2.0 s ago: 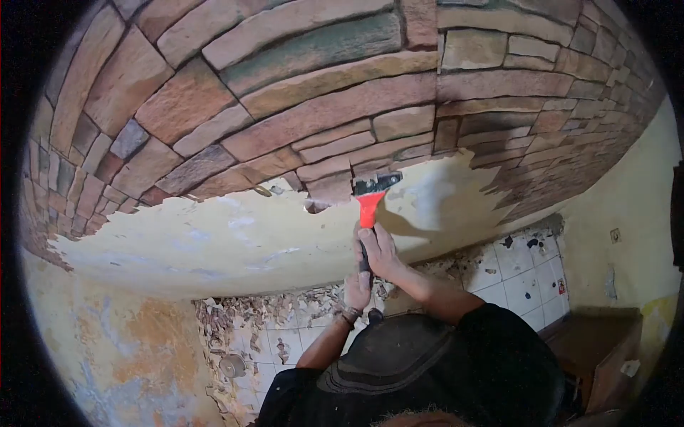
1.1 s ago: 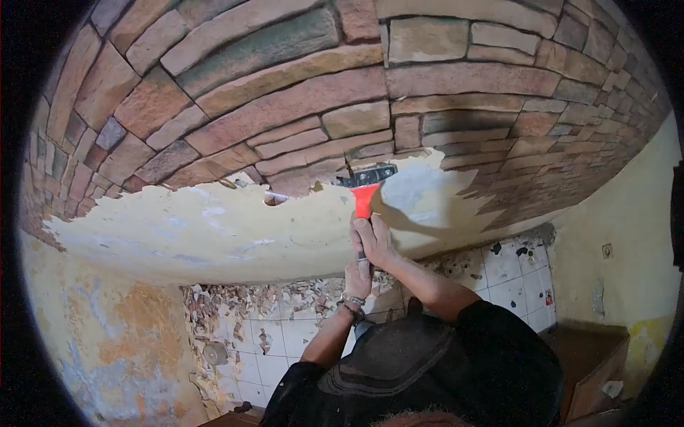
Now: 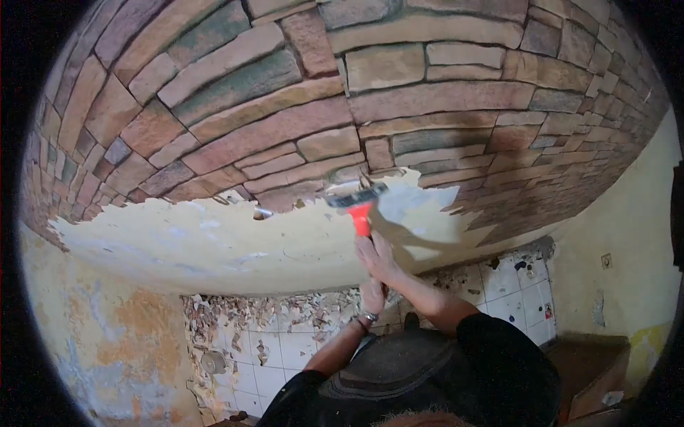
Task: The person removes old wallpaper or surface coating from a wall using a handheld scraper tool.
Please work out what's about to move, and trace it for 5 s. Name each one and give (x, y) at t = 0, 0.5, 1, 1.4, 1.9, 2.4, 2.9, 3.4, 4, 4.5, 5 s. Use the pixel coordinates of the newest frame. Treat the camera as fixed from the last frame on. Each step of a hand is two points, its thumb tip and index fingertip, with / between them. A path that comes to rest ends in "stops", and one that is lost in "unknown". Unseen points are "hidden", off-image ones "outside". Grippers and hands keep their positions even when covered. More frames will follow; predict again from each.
red, black and yellow scraper: (363, 232) (369, 209) (376, 208) (454, 156) (458, 151) (460, 149) (452, 149) (370, 164) (342, 175) (370, 195) (299, 190)
large torn strip of stone-pattern wallpaper: (326, 180) (326, 180) (326, 180) (356, 175) (368, 178) (377, 172) (358, 172) (351, 181) (301, 216) (268, 197) (261, 206)
left hand: (375, 276)/(382, 277) (383, 266)/(386, 268) (393, 259)/(400, 257) (339, 190)/(364, 194) (350, 198)/(363, 205) (361, 182)/(382, 191) (358, 189)/(377, 196) (347, 208)/(368, 219) (301, 245)/(309, 243) (264, 209)/(262, 207) (250, 227)/(249, 221)
right hand: (357, 240)/(359, 235) (358, 232)/(361, 221) (370, 216)/(371, 208) (453, 167)/(464, 158) (455, 161)/(472, 151) (457, 163)/(472, 157) (439, 164)/(457, 151) (369, 177)/(393, 164) (338, 187)/(361, 177) (369, 208)/(379, 194) (302, 203)/(316, 190)

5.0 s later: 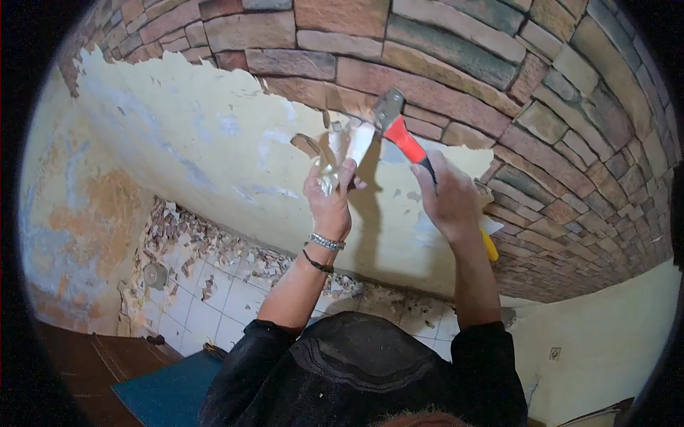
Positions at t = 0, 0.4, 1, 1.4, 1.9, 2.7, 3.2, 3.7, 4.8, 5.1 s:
red, black and yellow scraper: (422, 158) (414, 150) (358, 101) (363, 88) (327, 100) (368, 90) (341, 79) (324, 65) (328, 64) (311, 64)
large torn strip of stone-pattern wallpaper: (337, 149) (312, 143) (295, 151) (263, 145) (291, 116) (305, 86) (268, 88) (254, 92) (242, 95) (243, 103)
left hand: (348, 162)/(342, 157) (314, 163)/(312, 145) (284, 170)/(275, 161) (252, 161)/(246, 152) (282, 123)/(256, 93) (277, 97)/(268, 72) (242, 110)/(233, 86) (228, 111)/(220, 89) (215, 108)/(212, 100) (222, 112)/(216, 104)
right hand: (421, 170)/(434, 167) (408, 159)/(423, 159) (361, 116)/(378, 117) (355, 103)/(379, 105) (320, 110)/(342, 111) (352, 97)/(379, 99) (330, 89)/(357, 86) (312, 80)/(343, 76) (316, 74)/(350, 70) (302, 75)/(336, 73)

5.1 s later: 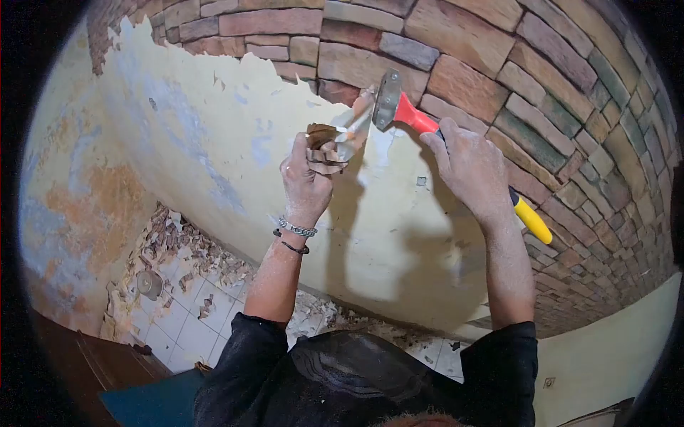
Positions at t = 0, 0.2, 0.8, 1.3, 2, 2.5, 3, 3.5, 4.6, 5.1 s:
red, black and yellow scraper: (437, 130) (443, 129) (436, 162) (399, 191) (388, 182) (391, 170) (390, 149) (410, 145) (437, 108) (427, 113)
large torn strip of stone-pattern wallpaper: (338, 139) (336, 135) (185, 239) hidden hidden hidden hidden hidden hidden hidden
small torn strip of stone-pattern wallpaper: hidden hidden (341, 94) (341, 94) (341, 94) (341, 94) (341, 94) (350, 105) (343, 92) (342, 95)
left hand: (331, 145)/(325, 135) (322, 148)/(317, 138) (181, 248)/(176, 242) (191, 260)/(173, 241) (169, 238)/(159, 226) (174, 249)/(166, 238) (190, 247)/(179, 244) (188, 245)/(179, 241) (195, 292)/(189, 293) (205, 267)/(199, 265)
right hand: (433, 140)/(453, 143) (432, 136)/(451, 138) (427, 167)/(446, 173) (395, 195)/(404, 200) (383, 184)/(389, 186) (375, 171)/(387, 173) (380, 161)/(388, 161) (400, 150)/(420, 152) (420, 115)/(449, 113) (415, 124)/(445, 121)

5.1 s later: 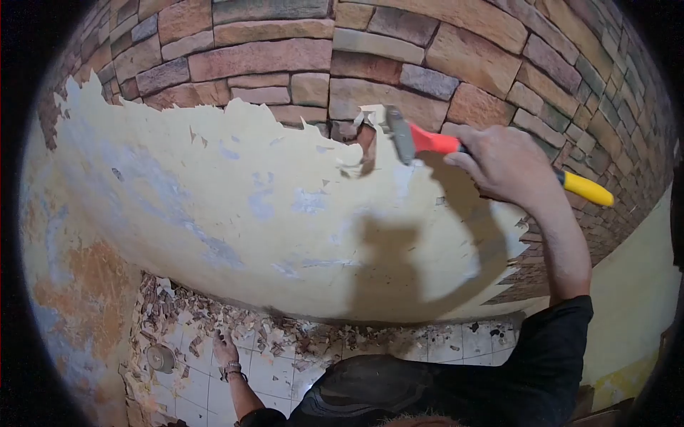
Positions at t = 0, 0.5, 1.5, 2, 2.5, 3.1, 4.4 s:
red, black and yellow scraper: (458, 145) (446, 150) (454, 141) (445, 135) (423, 129) (449, 134) (334, 125)
small torn strip of stone-pattern wallpaper: (364, 137) (365, 137) (362, 131) (362, 131) (345, 141) (343, 130) (180, 225)
left hand: (225, 335)/(217, 334) (222, 343)/(214, 342) (239, 355)/(231, 353) (239, 311)/(231, 305) (359, 180)/(317, 150) (340, 137)/(335, 133) (176, 253)/(171, 248)
right hand: (453, 160)/(473, 149) (443, 163)/(464, 150) (445, 151)/(462, 140) (427, 145)/(453, 136) (411, 145)/(441, 136) (439, 142)/(462, 143) (321, 138)/(354, 130)

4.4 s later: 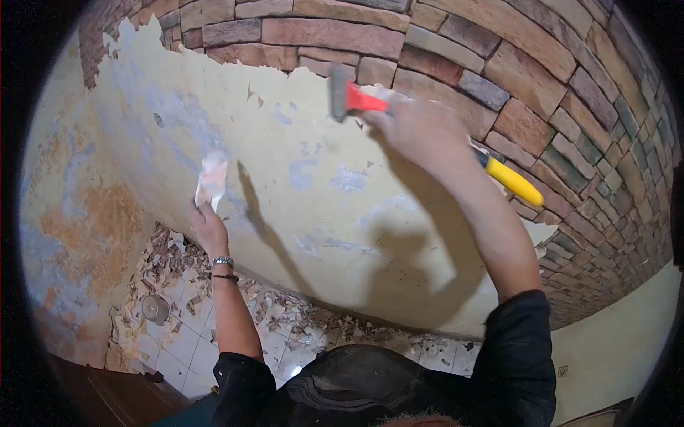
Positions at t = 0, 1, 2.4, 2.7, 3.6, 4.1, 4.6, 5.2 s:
red, black and yellow scraper: (393, 110) (364, 289) (390, 309) (392, 264) (391, 190) (439, 156) (341, 143) (455, 242)
left hand: (204, 203)/(200, 198) (198, 283)/(192, 278) (343, 136)/(356, 127) (311, 249)/(300, 230) (409, 247)/(414, 251) (446, 156)/(461, 165) (346, 143)/(356, 144) (459, 244)/(461, 250)
right hand: (380, 119)/(410, 119) (361, 293)/(360, 283) (389, 312)/(387, 306) (390, 264)/(384, 263) (420, 272)/(424, 254) (521, 243)/(528, 212) (437, 207)/(439, 178) (465, 308)/(470, 304)

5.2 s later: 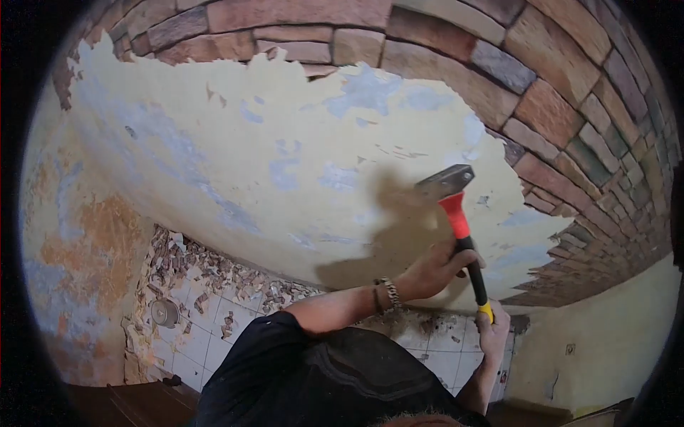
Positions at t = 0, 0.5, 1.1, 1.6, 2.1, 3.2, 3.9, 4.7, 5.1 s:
red, black and yellow scraper: (464, 240) (480, 220) (472, 226) (448, 208) (443, 219) (430, 220) (476, 246) (467, 250) (477, 246)
left hand: (469, 249)/(471, 254) (499, 234)/(497, 242) (489, 235)/(482, 233) (462, 226)/(455, 219) (459, 224)/(451, 212) (450, 228)/(442, 219) (491, 255)/(488, 246) (483, 253)/(474, 240) (492, 252)/(481, 240)
right hand: (475, 311)/(479, 304) (503, 283)/(501, 278) (455, 294)/(457, 285) (417, 284)/(414, 281) (420, 277)/(419, 277) (406, 281)/(407, 277) (463, 297)/(462, 287) (445, 293)/(432, 299) (455, 293)/(444, 300)

